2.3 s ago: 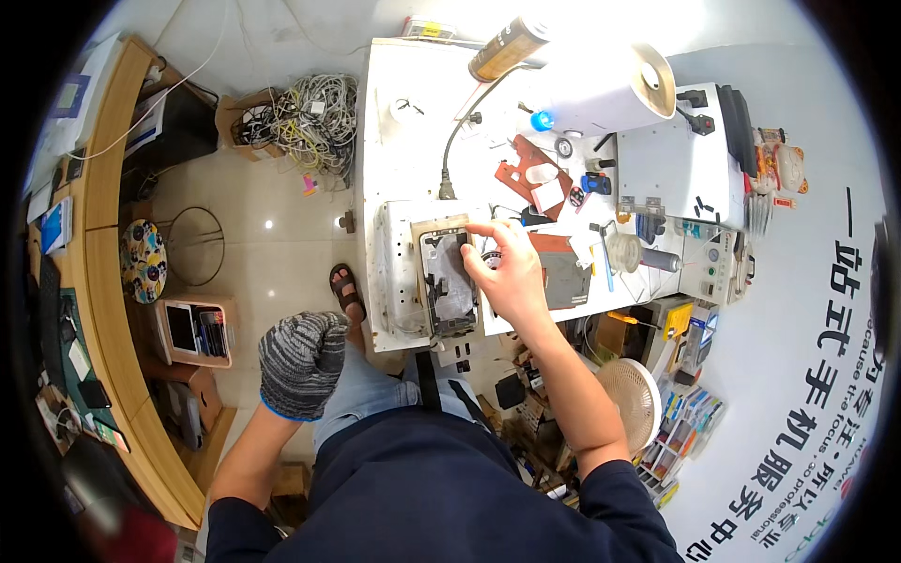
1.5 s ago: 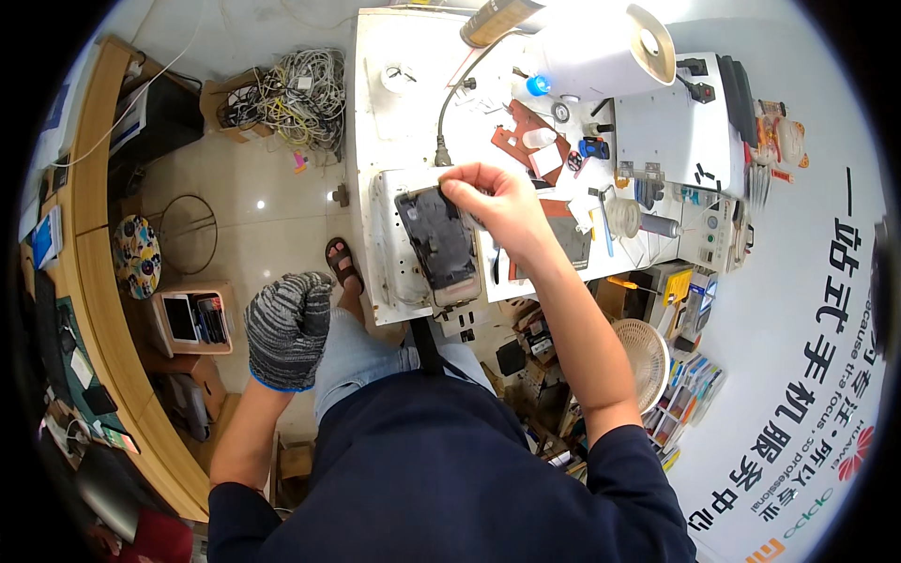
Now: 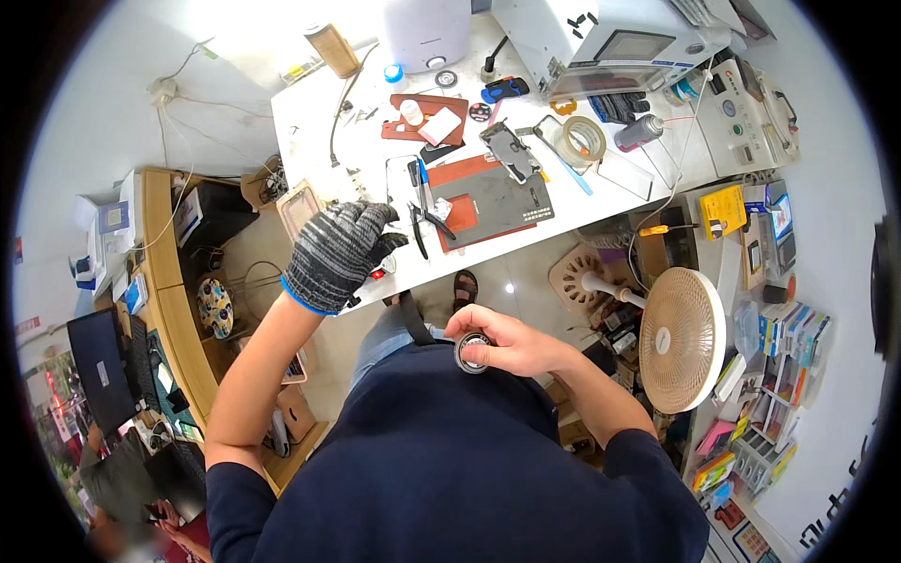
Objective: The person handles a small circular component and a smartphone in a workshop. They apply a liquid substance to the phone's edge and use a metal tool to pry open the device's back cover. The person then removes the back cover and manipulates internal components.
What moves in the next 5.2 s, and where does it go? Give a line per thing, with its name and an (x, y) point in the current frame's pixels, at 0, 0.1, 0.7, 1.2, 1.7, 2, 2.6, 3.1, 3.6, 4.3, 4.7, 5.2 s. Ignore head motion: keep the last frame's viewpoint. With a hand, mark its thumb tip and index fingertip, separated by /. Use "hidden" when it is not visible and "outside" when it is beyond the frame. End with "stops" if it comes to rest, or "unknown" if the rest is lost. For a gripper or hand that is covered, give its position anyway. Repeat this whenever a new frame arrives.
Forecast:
small round wire spool with white label: (473, 352) (470, 358) (424, 324) (416, 312) (383, 317) (346, 326) (357, 335) (407, 247) (433, 172) (438, 209) (433, 193) (445, 173)
left hand: (396, 240)/(386, 219) (396, 233)/(382, 211) (371, 223)/(354, 191) (375, 267)/(363, 226) (351, 291)/(341, 240) (297, 262)/(305, 225) (261, 233)/(250, 212) (351, 186)/(337, 152) (386, 166)/(393, 119) (324, 95)/(324, 102) (370, 108)/(364, 94) (407, 115)/(410, 90)
right hand: (461, 349)/(455, 335) (459, 354)/(450, 334) (420, 315)/(410, 280) (412, 295)/(401, 263) (368, 306)/(376, 272) (343, 333)/(334, 297) (365, 327)/(340, 311) (392, 257)/(383, 210) (413, 190)/(416, 152) (438, 209)/(419, 183) (443, 193)/(425, 160) (436, 179)/(427, 152)

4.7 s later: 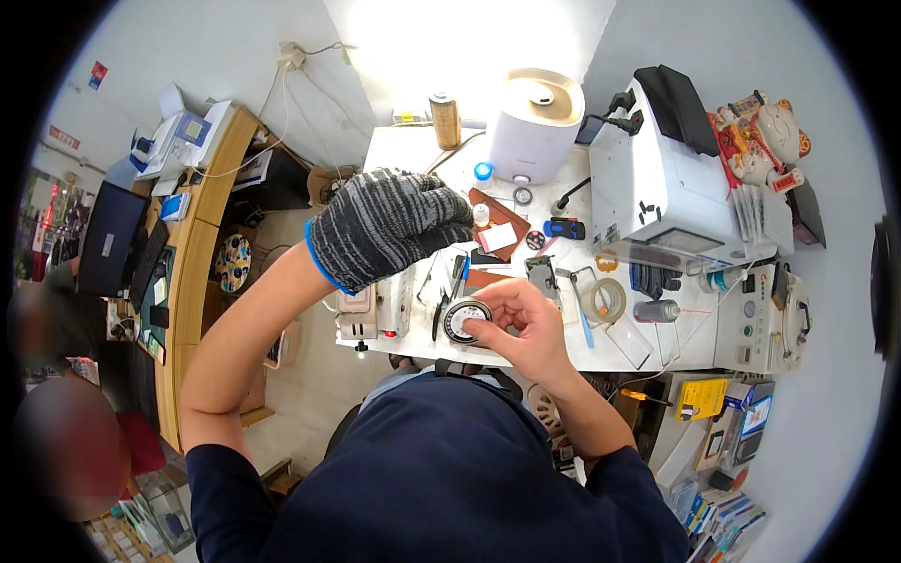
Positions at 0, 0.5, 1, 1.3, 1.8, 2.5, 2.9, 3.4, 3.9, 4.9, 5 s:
small round wire spool with white label: (466, 320) (482, 308) (469, 326) (478, 326) (495, 330) (504, 310) (496, 321) (496, 317) (509, 298) (514, 293) (505, 300)
left hand: (453, 234)/(454, 218) (477, 254)/(488, 235) (456, 196)/(463, 202) (452, 218)/(449, 199) (475, 240)/(480, 227) (489, 260)/(506, 248) (484, 240)/(480, 255) (476, 272)/(488, 259) (476, 282)/(481, 269) (453, 282)/(451, 280) (447, 292)/(447, 276)
right hand: (473, 320)/(472, 290) (473, 307)/(477, 283) (470, 326)/(469, 305) (479, 319)/(478, 292) (491, 322)/(489, 299) (494, 311)/(496, 285) (497, 317)/(496, 288) (493, 315)/(497, 285) (510, 303)/(511, 280) (513, 289)/(504, 266) (506, 298)/(492, 278)

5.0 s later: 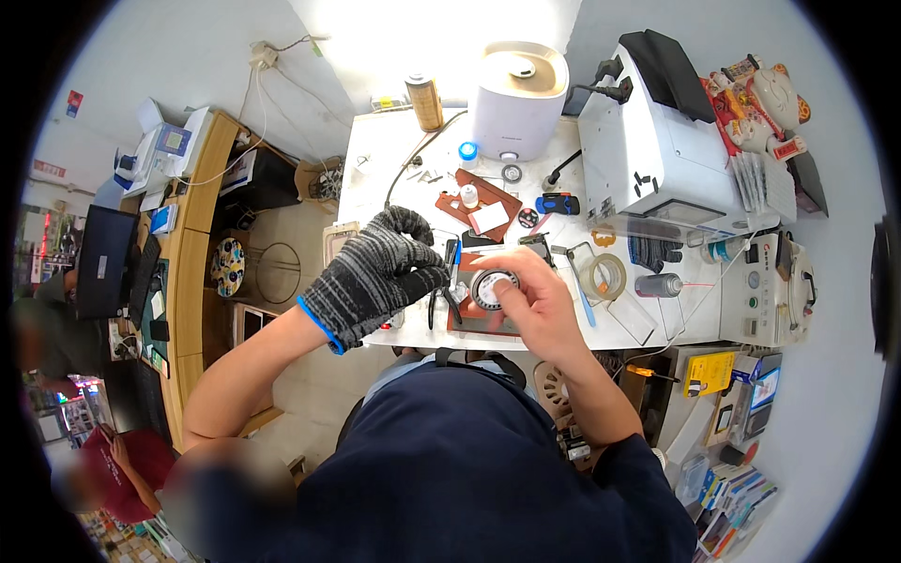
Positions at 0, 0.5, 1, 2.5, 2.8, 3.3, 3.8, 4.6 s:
small round wire spool with white label: (494, 289) (486, 293) (481, 292) (486, 295) (481, 294) (472, 286) (430, 328) hidden
left hand: (434, 283)/(432, 267) (423, 281)/(431, 259) (444, 269)/(449, 256) (407, 281)/(419, 275) (410, 264)/(424, 267) (435, 259)/(447, 258) (418, 293)/(425, 295) (374, 341)/(378, 342)
right hand: (496, 286)/(479, 265) (487, 293)/(481, 270) (500, 264)/(463, 269) (457, 331)/(476, 263) (454, 331)/(475, 261) (476, 299)/(469, 257) (437, 335)/(437, 326) (475, 310)/(482, 302)

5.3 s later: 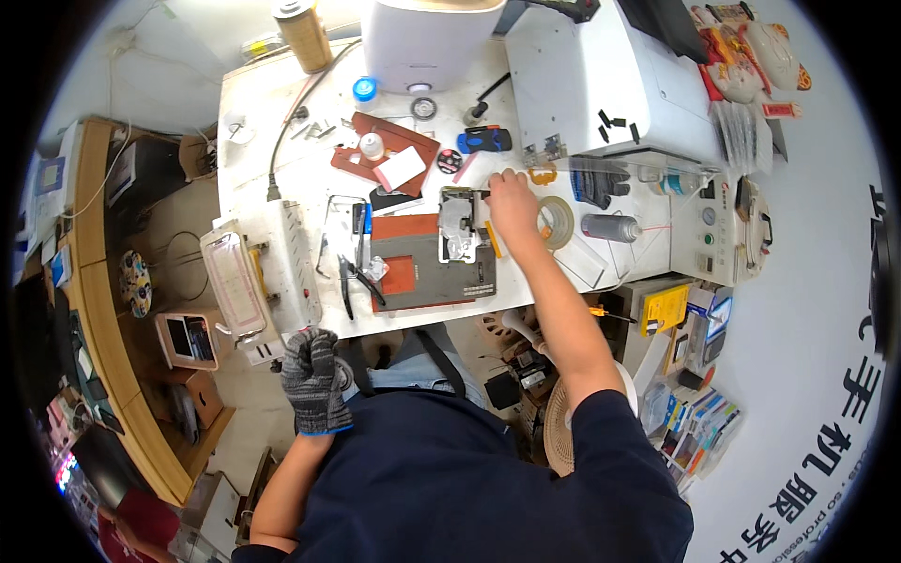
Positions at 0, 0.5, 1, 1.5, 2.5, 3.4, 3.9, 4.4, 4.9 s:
small round wire spool with white label: hidden (340, 388) (300, 391) (288, 413) (283, 429) (282, 422) (285, 427) (289, 421) (296, 415)
small razor blade: hidden hidden (319, 366) (301, 399) (266, 453) (238, 447) (262, 439) (274, 430) (282, 423)
left hand: (320, 338)/(327, 336) (318, 337)/(328, 332) (266, 329)/(281, 324) (254, 365)/(257, 355) (278, 368)/(286, 365) (302, 375)/(305, 365) (254, 367)/(271, 363) (247, 366)/(268, 358) (257, 361)/(277, 356)
right hand: (495, 197)/(498, 188) (441, 268)/(435, 257) (334, 381)/(319, 355) (317, 399)/(298, 380) (286, 453)/(267, 455) (266, 441)/(237, 451) (287, 434)/(259, 440) (298, 423)/(272, 431) (306, 418)/(279, 423)

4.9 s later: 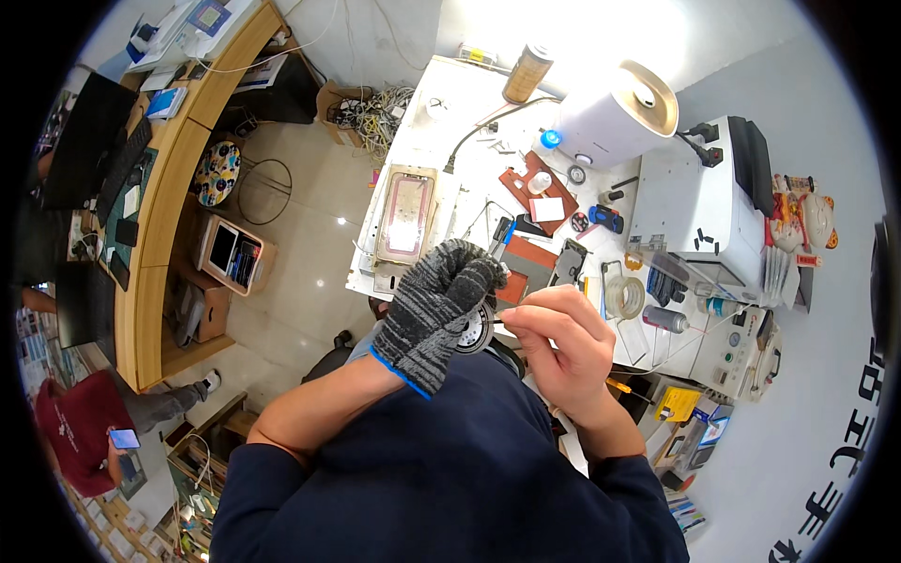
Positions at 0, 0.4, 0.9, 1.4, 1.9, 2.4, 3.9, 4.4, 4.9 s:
small round wire spool with white label: (473, 329) (476, 328) (476, 314) (498, 293) (509, 288) (498, 281) (579, 195) (579, 195) hidden
small razor blade: (493, 320) (495, 318) (581, 276) hidden hidden hidden hidden hidden hidden
left hand: (485, 267)/(491, 275) (488, 275)/(494, 281) (478, 273)/(481, 279) (471, 258)/(472, 256) (465, 275)/(461, 277) (458, 302)/(456, 299) (426, 369)/(448, 343) (313, 349)/(321, 338) (306, 349)/(310, 338)
right hand: (510, 325)/(509, 312) (509, 321)/(510, 311) (587, 267)/(586, 263) (483, 310)/(493, 289) (497, 292)/(509, 285) (498, 283)/(493, 280) (526, 277)/(516, 283) (427, 295)/(446, 282) (455, 292)/(463, 262)

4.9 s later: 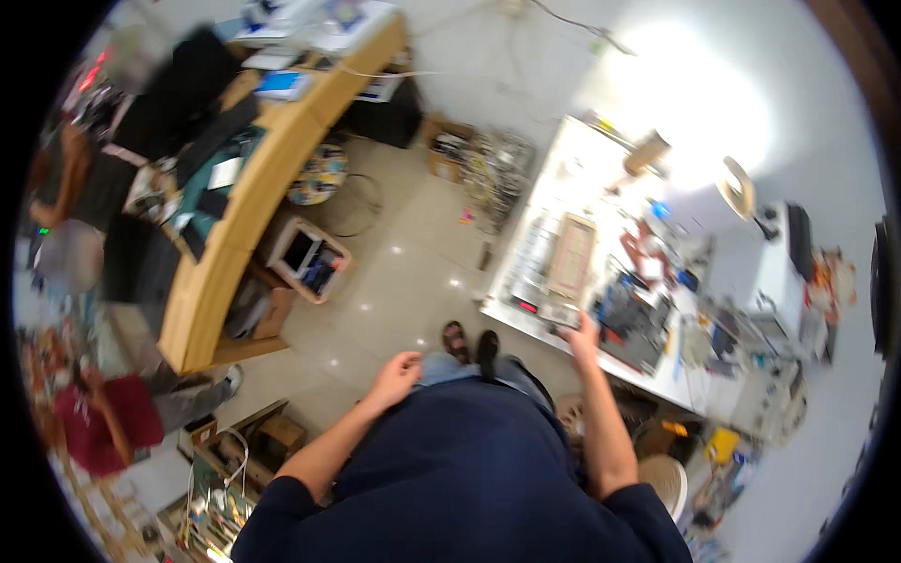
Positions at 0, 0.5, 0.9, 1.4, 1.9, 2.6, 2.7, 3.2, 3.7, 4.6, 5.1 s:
black smartphone: (211, 205) (211, 205) (211, 205) (199, 238) (206, 231) (299, 552) (312, 557) stops
dark smartphone with white charging cable: hidden hidden hidden hidden (216, 482) (216, 482) (216, 482) (218, 478) (202, 466) (202, 456) (202, 456)
black mesh office chair: hidden (320, 514) (330, 505) (356, 517) (388, 520) (461, 523) (477, 521) hidden hidden hidden hidden
left hand: (417, 366)/(419, 355) (397, 439)/(395, 439) (308, 481)/(299, 483) (354, 494)/(346, 504) (384, 484)/(381, 493) (454, 533)/(463, 540) (467, 531)/(478, 538) (503, 526)/(514, 521) (486, 510)/(499, 509) (497, 485)/(503, 485) (479, 484)/(489, 483)
right hand: (564, 331)/(572, 305) (511, 367)/(502, 360) (356, 293)/(354, 285) (213, 242)/(227, 211) (213, 238)/(217, 209) (303, 532)/(298, 551) (314, 538)/(311, 558) (230, 480)/(207, 473) (213, 472)/(197, 461) (347, 383)/(345, 380) (312, 404)/(313, 402)

